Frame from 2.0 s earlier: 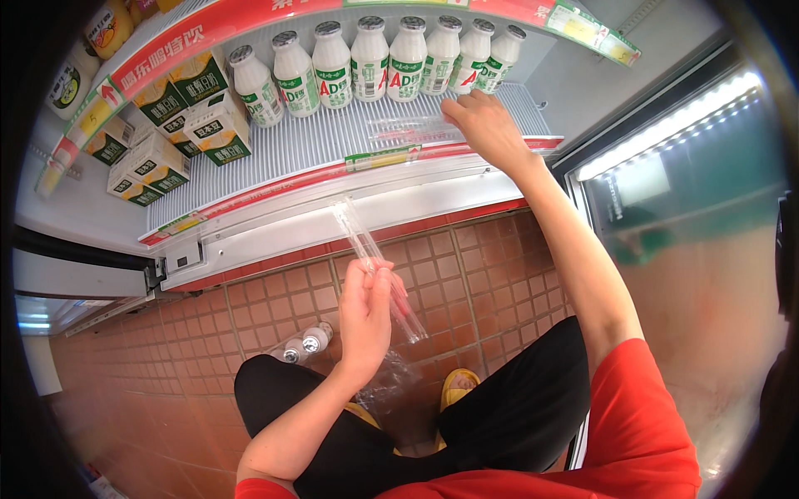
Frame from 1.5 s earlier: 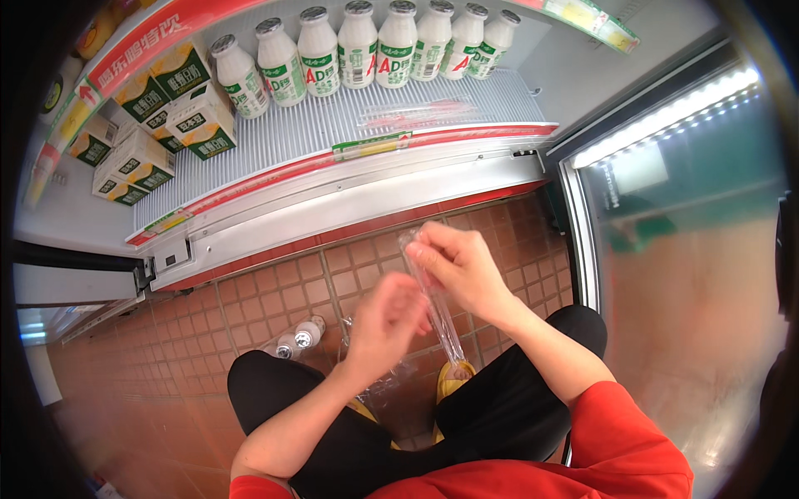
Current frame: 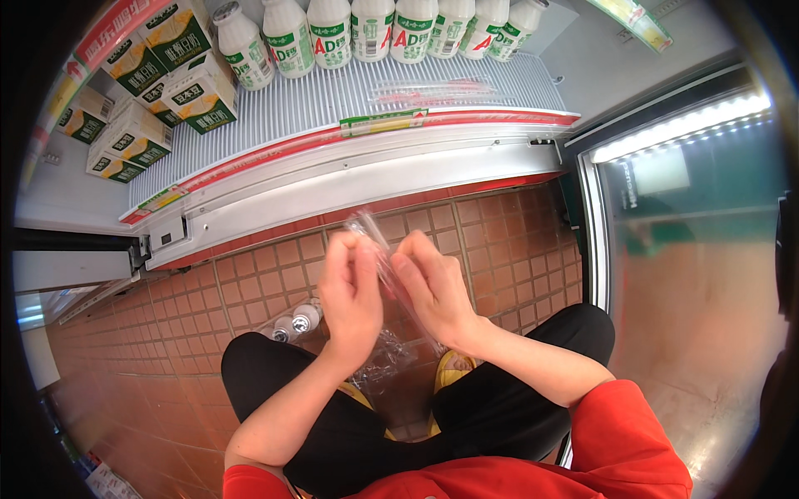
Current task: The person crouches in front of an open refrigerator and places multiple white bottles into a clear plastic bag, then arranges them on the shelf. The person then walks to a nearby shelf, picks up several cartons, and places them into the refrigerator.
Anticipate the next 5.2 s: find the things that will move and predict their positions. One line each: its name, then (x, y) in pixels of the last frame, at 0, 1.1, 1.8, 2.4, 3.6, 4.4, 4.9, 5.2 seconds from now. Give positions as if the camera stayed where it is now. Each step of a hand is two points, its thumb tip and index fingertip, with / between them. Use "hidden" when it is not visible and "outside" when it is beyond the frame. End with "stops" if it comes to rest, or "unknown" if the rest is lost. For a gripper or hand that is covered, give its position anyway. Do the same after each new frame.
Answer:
white AD milk bottle: (266, 334) (266, 334) (266, 334) hidden (253, 292) (295, 197) (330, 190) (352, 195)
white AD milk bottle: (283, 329) (283, 329) (283, 329) (283, 329) (276, 300) (335, 235) (361, 237) (371, 243)
white AD milk bottle: (303, 319) (303, 319) (303, 319) (303, 319) (296, 308) (372, 279) (397, 278) (399, 292)
white AD milk bottle: (316, 308) (316, 308) (316, 308) hidden (315, 320) (394, 328) (426, 320) (429, 340)
clear plastic shrink wrap: hidden hidden hidden hidden (298, 301) (362, 253) (383, 251) (389, 262)
strip of wrapped straws: (390, 268) (369, 240) (372, 229) (337, 189) (434, 92) stops
left hand: (366, 242)/(371, 247) (386, 252)/(382, 253) (392, 254)/(384, 244) (378, 235)/(374, 221) (417, 381)/(401, 375) (325, 278)/(337, 246) (348, 286)/(342, 241) (344, 294)/(354, 251)
right hand: (395, 260)/(403, 271) (402, 255)/(407, 259) (402, 246)/(407, 241) (407, 218)/(401, 208) (312, 289)/(320, 280) (452, 252)/(460, 253) (476, 234)/(467, 244) (458, 247)/(446, 255)

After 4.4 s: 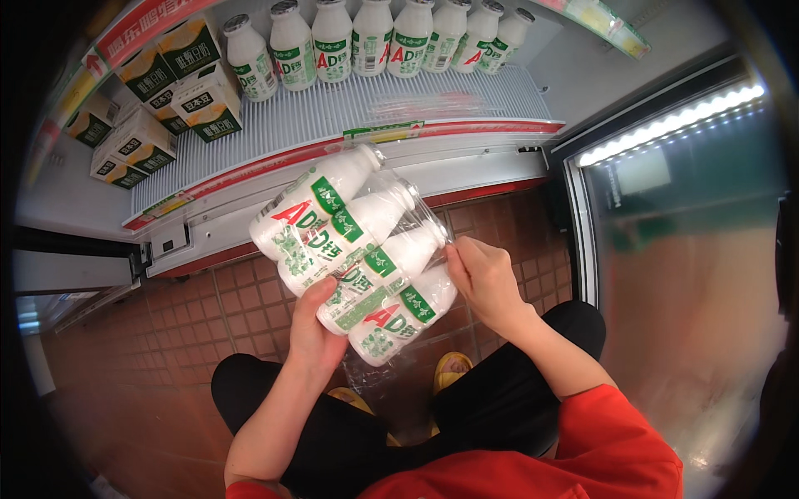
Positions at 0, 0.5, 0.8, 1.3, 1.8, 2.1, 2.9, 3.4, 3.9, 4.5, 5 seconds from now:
white AD milk bottle: (312, 200) (330, 196) (347, 200) (348, 202) (362, 192) (337, 200) (314, 175) (303, 222) (212, 213) (261, 218) (275, 240)
white AD milk bottle: (342, 237) (369, 238) (379, 244) (377, 242) (396, 238) (365, 240) (344, 219) (360, 214) (269, 79) (243, 83) (243, 83)
white AD milk bottle: (377, 277) (400, 275) (403, 289) (398, 288) (467, 290) (523, 218) (535, 46) stops
white AD milk bottle: (402, 317) (420, 311) (420, 329) (402, 333) (413, 345) (405, 329) (394, 311) (404, 336) (295, 295) (338, 342) (344, 375)
clear plastic shrink wrap: (365, 256) (383, 253) (389, 264) (387, 266) (453, 235) (406, 271) (395, 260) (396, 274) (245, 260) (322, 274) (343, 305)
strip of wrapped straws: hidden hidden hidden hidden hidden (363, 301) (346, 280) (355, 300) (224, 271) (275, 283) (296, 314)
left hand: (330, 280)/(339, 250) (353, 287)/(344, 246) (349, 295)/(356, 255) (347, 285)/(352, 255) (350, 283)/(372, 248) (345, 283)/(374, 255) (292, 254)/(356, 237) (354, 333)/(393, 271) (252, 314)/(234, 245) (279, 299)/(281, 252) (271, 293)/(294, 270)
right hand: (448, 252)/(455, 252) (469, 235)/(461, 244) (453, 247)/(442, 255) (449, 294)/(434, 259) (505, 272)/(519, 257) (617, 174)/(592, 183) (466, 197)/(463, 153) (366, 152)/(376, 149) (258, 40)/(288, 28) (326, 204)/(276, 176) (333, 236)/(320, 196)

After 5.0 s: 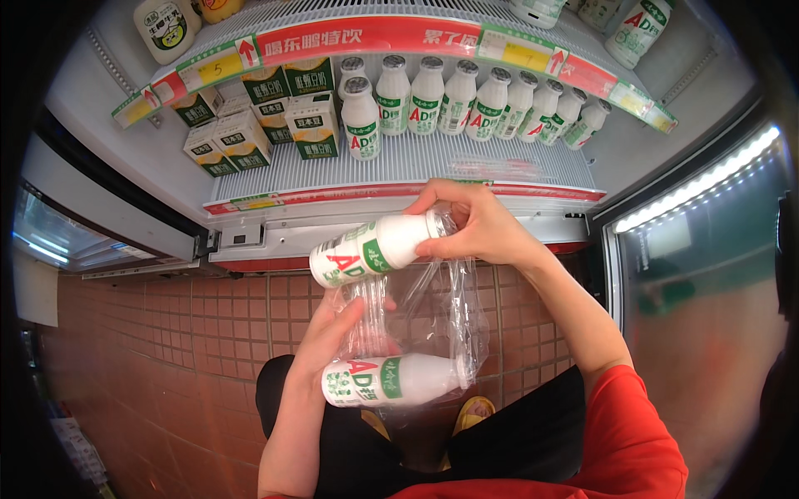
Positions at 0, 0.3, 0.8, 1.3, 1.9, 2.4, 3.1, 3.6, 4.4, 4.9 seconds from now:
white AD milk bottle: (375, 248) (372, 265) (387, 266) (415, 189) (407, 117) stops
white AD milk bottle: (393, 380) (396, 383) (401, 403) (389, 434) (375, 293) (392, 289) (421, 237) (448, 127) (447, 118) (447, 118)
clear plastic shrink wrap: (409, 318) (407, 324) (417, 339) (420, 432) (276, 251) (306, 240) (298, 222) (353, 232) (406, 352) (382, 323)
strip of wrapped straws: (367, 318) (358, 324) (376, 340) (335, 309) (275, 258) (324, 213) (294, 205) (344, 201) (491, 302) (478, 347)
left hand: (352, 294)/(371, 282) (301, 275)/(375, 290) (347, 289)/(406, 303) (404, 473)/(428, 464) (384, 314)/(354, 250) (370, 307)/(392, 264) (354, 249)/(368, 250) (355, 256)/(370, 265) (408, 357)/(393, 321) (474, 298)/(472, 291)
right hand: (421, 256)/(414, 224) (434, 278)/(405, 243) (411, 283)/(405, 241) (422, 148)/(423, 150) (392, 261)/(404, 236) (412, 236)/(405, 252) (438, 149)/(443, 173) (450, 83)/(462, 83) (513, 259)/(502, 275) (482, 302)/(484, 313)

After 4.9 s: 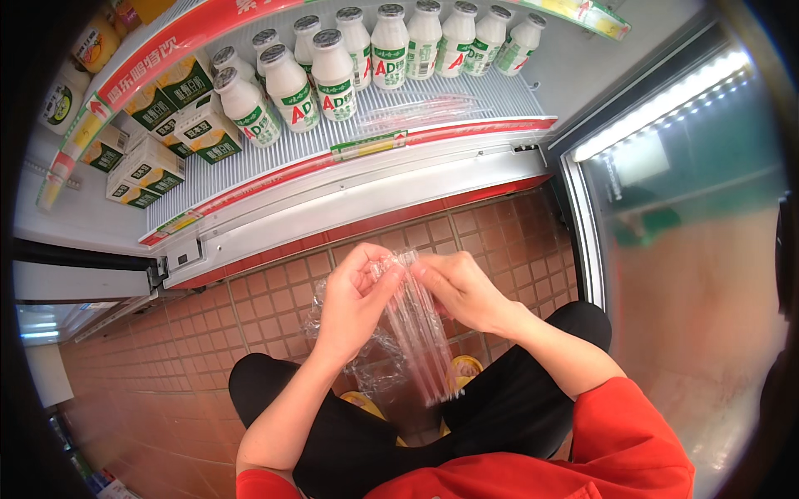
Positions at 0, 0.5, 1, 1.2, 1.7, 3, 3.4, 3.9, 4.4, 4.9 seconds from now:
strip of wrapped straws: (418, 327) (412, 338) (422, 312) (407, 296) (383, 270) (374, 230) (435, 300) (429, 325) (419, 308) (389, 271)
single wrapped straw: hidden hidden hidden hidden (390, 247) (417, 107) (417, 110) hidden hidden hidden
left hand: (402, 272)/(400, 264) (406, 269)/(405, 261) (405, 262)/(405, 257) (387, 246)/(387, 242) (383, 248)/(380, 241) (400, 252)/(393, 240) (433, 289)/(431, 285) (401, 266)/(404, 276) (388, 256)/(389, 255) (385, 253)/(385, 251)
right hand: (412, 275)/(420, 286) (411, 263)/(418, 270) (414, 253)/(421, 267) (407, 258)/(413, 269) (408, 257)/(414, 268) (478, 108)/(471, 101) (410, 227)/(416, 248) (406, 249)/(412, 271) (409, 250)/(413, 264) (399, 261)/(404, 263)

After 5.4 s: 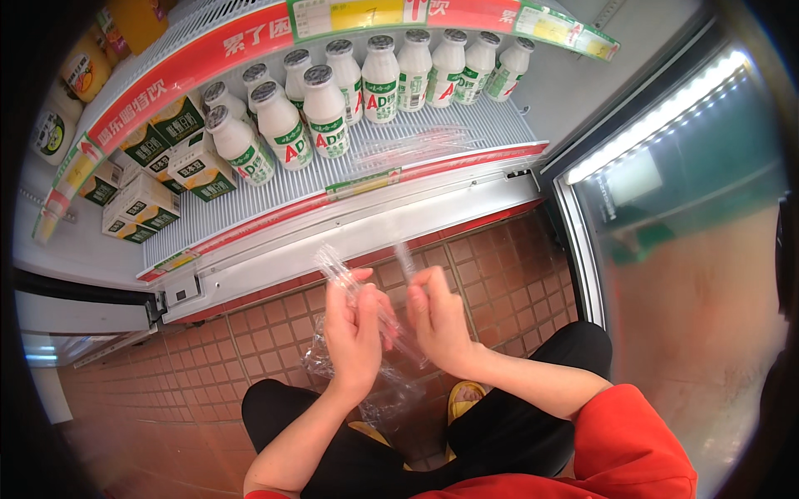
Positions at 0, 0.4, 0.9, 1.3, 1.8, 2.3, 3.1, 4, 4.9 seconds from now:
white AD milk bottle: (282, 127) (282, 127) (282, 127) (282, 127) (329, 97) (481, 99) (496, 88) stops
white AD milk bottle: (240, 146) (240, 146) (240, 146) (240, 146) (240, 146) (240, 146) (548, 101) (525, 108) (525, 108)
white AD milk bottle: (326, 114) (326, 114) (380, 70) (515, 89) (533, 69) stops
white AD milk bottle: (221, 100) (221, 100) (221, 100) (221, 100) (221, 100) (221, 100) (221, 100) (299, 120) (468, 89)
white AD milk bottle: (257, 82) (257, 82) (257, 82) (257, 82) (257, 82) (257, 82) (257, 82) (257, 82) (267, 105)
strip of wrapped straws: (362, 297) (338, 289) (334, 291) (344, 296) (350, 307) (354, 308) (366, 316) (359, 311) (372, 307)
single wrapped straw: (413, 284) (396, 143) hidden hidden hidden hidden hidden hidden hidden
left hand: (370, 288)/(368, 272) (339, 272)/(335, 252) (330, 270)/(328, 254) (343, 275)/(341, 256) (348, 284)/(347, 267) (355, 291)/(352, 268) (362, 297)/(362, 278) (354, 291)/(357, 274) (370, 287)/(375, 278)
right hand: (410, 289)/(413, 286) (428, 130)/(433, 117) (423, 49)/(440, 45) (515, 64)/(531, 59) (350, 70)/(368, 48) (470, 76)/(482, 67) (552, 77)/(564, 73) (320, 109)/(332, 78) (249, 96)/(267, 78)

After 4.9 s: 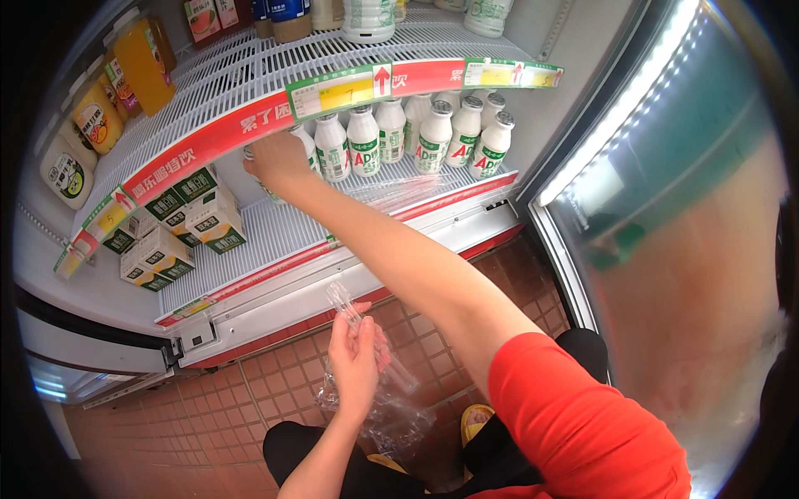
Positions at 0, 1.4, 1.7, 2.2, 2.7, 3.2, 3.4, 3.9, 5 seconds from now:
white AD milk bottle: (265, 168) (402, 148) stops
white AD milk bottle: (303, 145) (299, 164) (335, 152) (374, 149) (372, 155) stops
strip of wrapped straws: (372, 337) hidden hidden hidden (359, 288) (428, 365) (447, 371) (427, 362) (400, 309)
left hand: (368, 319)/(372, 312) (296, 149)/(278, 138) (329, 151)/(315, 144) (319, 145)/(310, 153) (360, 261)/(381, 277) (402, 322)/(404, 320) (409, 324)/(410, 321) (392, 315)/(389, 312) (403, 323)/(401, 323)
right hand: (247, 161)/(262, 144) (402, 138)/(416, 111) (353, 181)/(366, 156) (379, 176)/(398, 150) (444, 191)/(461, 171) (410, 333)/(417, 342) (414, 321)/(414, 337) (407, 327)/(415, 334) (408, 322)/(413, 320)

